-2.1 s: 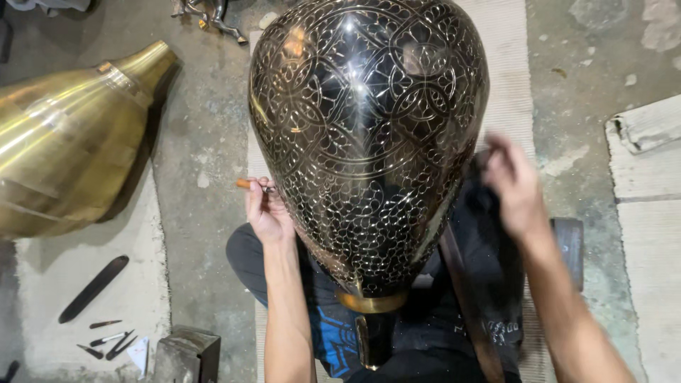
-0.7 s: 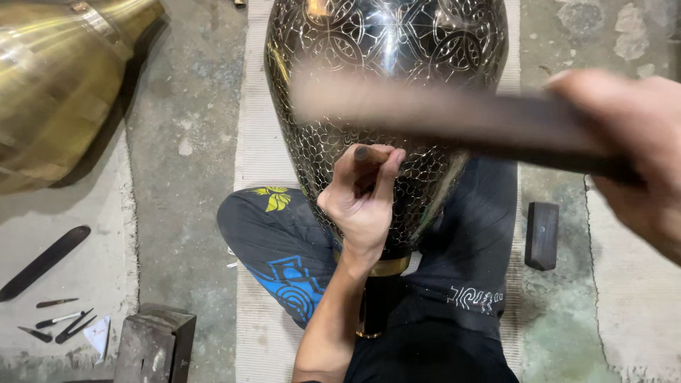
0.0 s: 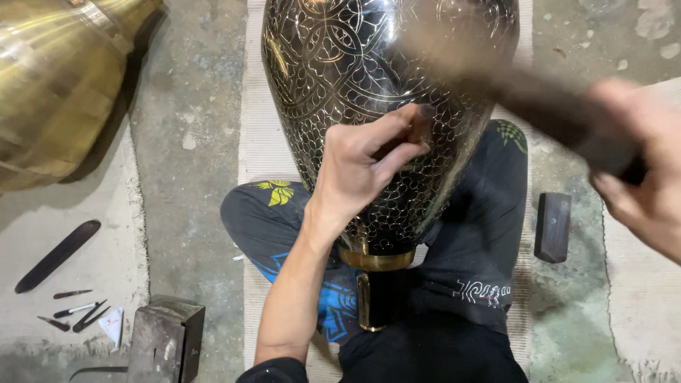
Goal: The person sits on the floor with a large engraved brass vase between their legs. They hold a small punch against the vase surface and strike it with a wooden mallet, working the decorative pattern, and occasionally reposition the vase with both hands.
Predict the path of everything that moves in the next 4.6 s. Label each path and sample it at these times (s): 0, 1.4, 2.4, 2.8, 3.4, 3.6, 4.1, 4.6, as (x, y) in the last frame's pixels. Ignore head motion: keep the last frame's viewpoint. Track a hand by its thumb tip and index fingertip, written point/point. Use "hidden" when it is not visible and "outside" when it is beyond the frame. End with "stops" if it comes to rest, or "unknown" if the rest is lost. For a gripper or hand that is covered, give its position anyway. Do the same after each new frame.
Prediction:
small orange-handled punch: (418, 123) (426, 118) (461, 171) (469, 152) (435, 103) (391, 119) (393, 126) (428, 106)
flat dark wooden mallet: (537, 101) (633, 119) (541, 238) (539, 217) (570, 189) (521, 154) (563, 63) (544, 90)
left hand: (420, 147)/(419, 125) (427, 138)/(433, 93) (441, 179)/(486, 165) (451, 167)/(490, 141) (431, 122)/(446, 82) (413, 127)/(395, 101) (413, 125)/(392, 107) (431, 129)/(429, 101)
right hand: (598, 164)/(592, 92) (584, 189)/(595, 155) (504, 245)/(535, 224) (501, 246)/(522, 230) (523, 228)/(547, 210) (541, 198)/(548, 152) (593, 116)/(582, 62) (585, 119)/(588, 67)

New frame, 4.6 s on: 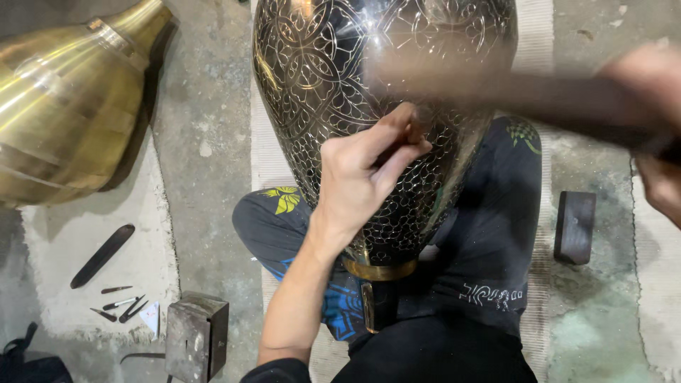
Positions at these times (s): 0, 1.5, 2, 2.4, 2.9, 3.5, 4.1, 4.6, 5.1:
small orange-handled punch: (415, 126) (463, 146) (467, 164) (462, 144) (390, 116) (374, 143) (426, 113) (459, 133) (465, 137)
flat dark wooden mallet: (543, 101) (507, 201) (563, 224) (620, 165) (564, 137) (529, 99) (637, 66) (574, 211) (522, 191)
left hand: (420, 147)/(415, 121) (444, 169)/(481, 135) (444, 172)/(492, 151) (445, 162)/(477, 133) (407, 129)/(398, 99) (400, 139)/(377, 116) (425, 137)/(430, 95) (445, 155)/(475, 113) (446, 157)/(484, 128)
right hand: (597, 125)/(598, 70) (510, 240)/(528, 203) (525, 231)/(552, 220) (557, 219)/(591, 193) (612, 192)/(604, 137) (619, 85)/(596, 29) (607, 162)/(609, 126) (561, 227)/(571, 195) (513, 225)/(534, 196)

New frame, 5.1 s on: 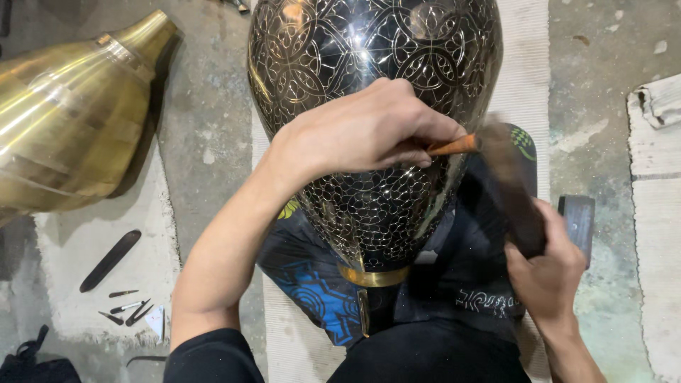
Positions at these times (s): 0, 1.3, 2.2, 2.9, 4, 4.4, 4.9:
small orange-handled punch: (449, 147) (410, 123) (363, 129) (416, 112) (436, 139) (403, 119) (413, 123)
flat dark wooden mallet: (515, 197) (538, 120) (493, 57) (595, 70) (550, 155) (529, 109) (534, 139)
left hand: (431, 166)/(467, 138) (411, 145)/(410, 108) (383, 134)/(357, 111) (413, 140)/(414, 107) (430, 152)/(450, 127) (405, 136)/(411, 93) (421, 149)/(428, 103)
right hand: (507, 231)/(527, 203) (616, 161)/(603, 115) (617, 56)/(568, 22) (636, 139)/(606, 101) (578, 199)/(596, 163) (608, 155)/(599, 99) (575, 197)/(576, 144)

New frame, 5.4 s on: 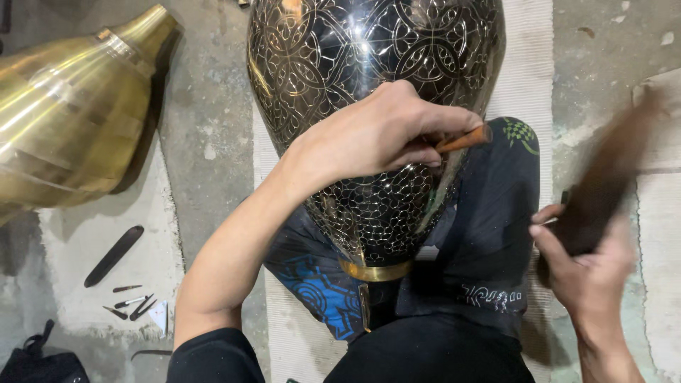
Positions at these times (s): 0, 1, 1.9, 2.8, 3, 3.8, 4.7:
small orange-handled punch: (461, 140) (469, 148) (455, 135) (386, 140) (385, 114) (460, 126) (382, 128)
flat dark wooden mallet: (601, 186) (498, 213) (554, 196) (516, 126) (559, 114) (635, 155) (502, 56)
left hand: (445, 165)/(484, 124) (449, 164)/(495, 137) (442, 154)/(474, 119) (397, 144)/(385, 119) (404, 127)/(390, 90) (442, 145)/(484, 106) (398, 138)/(376, 120)
right hand: (536, 224)/(568, 202) (501, 250)/(524, 211) (556, 236)/(581, 193) (615, 148)/(587, 88) (608, 175)/(601, 108) (584, 211)/(622, 170) (626, 103)/(581, 45)

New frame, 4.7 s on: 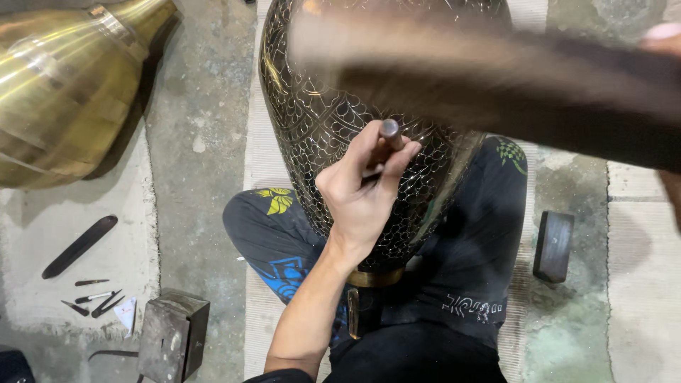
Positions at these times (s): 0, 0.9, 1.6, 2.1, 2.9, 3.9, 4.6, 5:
small orange-handled punch: (394, 136) (460, 121) (426, 110) (394, 128) (377, 144) (383, 150) (269, 157) (269, 156)
flat dark wooden mallet: (511, 80) (581, 147) (553, 88) (506, 72) (522, 97) (537, 125) (467, 274) (462, 274)
left hand: (408, 146)/(390, 128) (442, 146)/(472, 108) (423, 135)/(423, 96) (406, 139)/(389, 121) (405, 140)/(378, 125) (405, 140)/(388, 124) (278, 157)/(280, 155) (276, 156)/(278, 144)
right hand: (619, 134)/(585, 78) (622, 192)/(617, 173) (637, 133)/(614, 88) (618, 107)/(587, 64) (618, 114)/(599, 66) (646, 110)/(620, 77) (460, 268)/(484, 240) (526, 89)/(500, 79)

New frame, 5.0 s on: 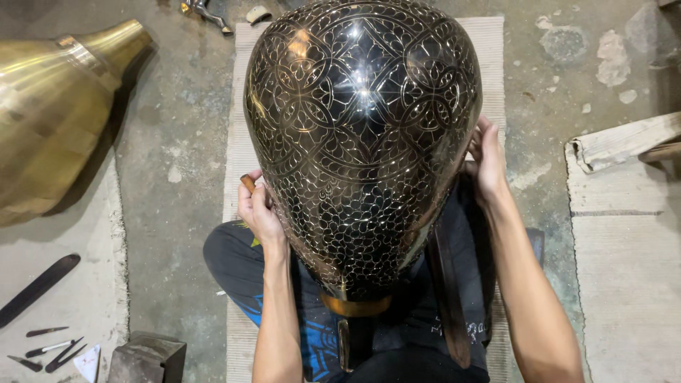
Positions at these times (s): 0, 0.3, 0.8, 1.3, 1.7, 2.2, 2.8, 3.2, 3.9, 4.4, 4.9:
small orange-handled punch: (251, 185) (253, 182) (270, 189) (267, 181) (264, 206) (339, 213) (344, 222) (357, 214) (371, 206) (385, 207) (413, 222)
flat dark wooden mallet: (448, 293) (448, 293) (448, 293) (448, 293) (455, 295) (491, 258) (499, 201) (409, 215) (533, 183) (469, 197) (486, 238)
left hand: (259, 185)/(261, 172) (259, 181)/(264, 166) (270, 167)/(291, 163) (266, 177)/(272, 167) (281, 210)/(265, 188) (361, 217)/(337, 195) (369, 221)/(341, 209) (374, 218)/(362, 210) (380, 219)/(375, 192) (388, 224)/(388, 201) (407, 238)/(431, 214)
right hand: (494, 118)/(469, 108) (495, 90)/(473, 82) (510, 99)/(465, 73) (471, 206)/(484, 185) (438, 283)/(461, 251) (464, 285)/(475, 277) (525, 249)/(548, 199) (530, 240)/(489, 177) (570, 257)/(579, 200) (531, 250)/(518, 196) (525, 279)/(533, 250)

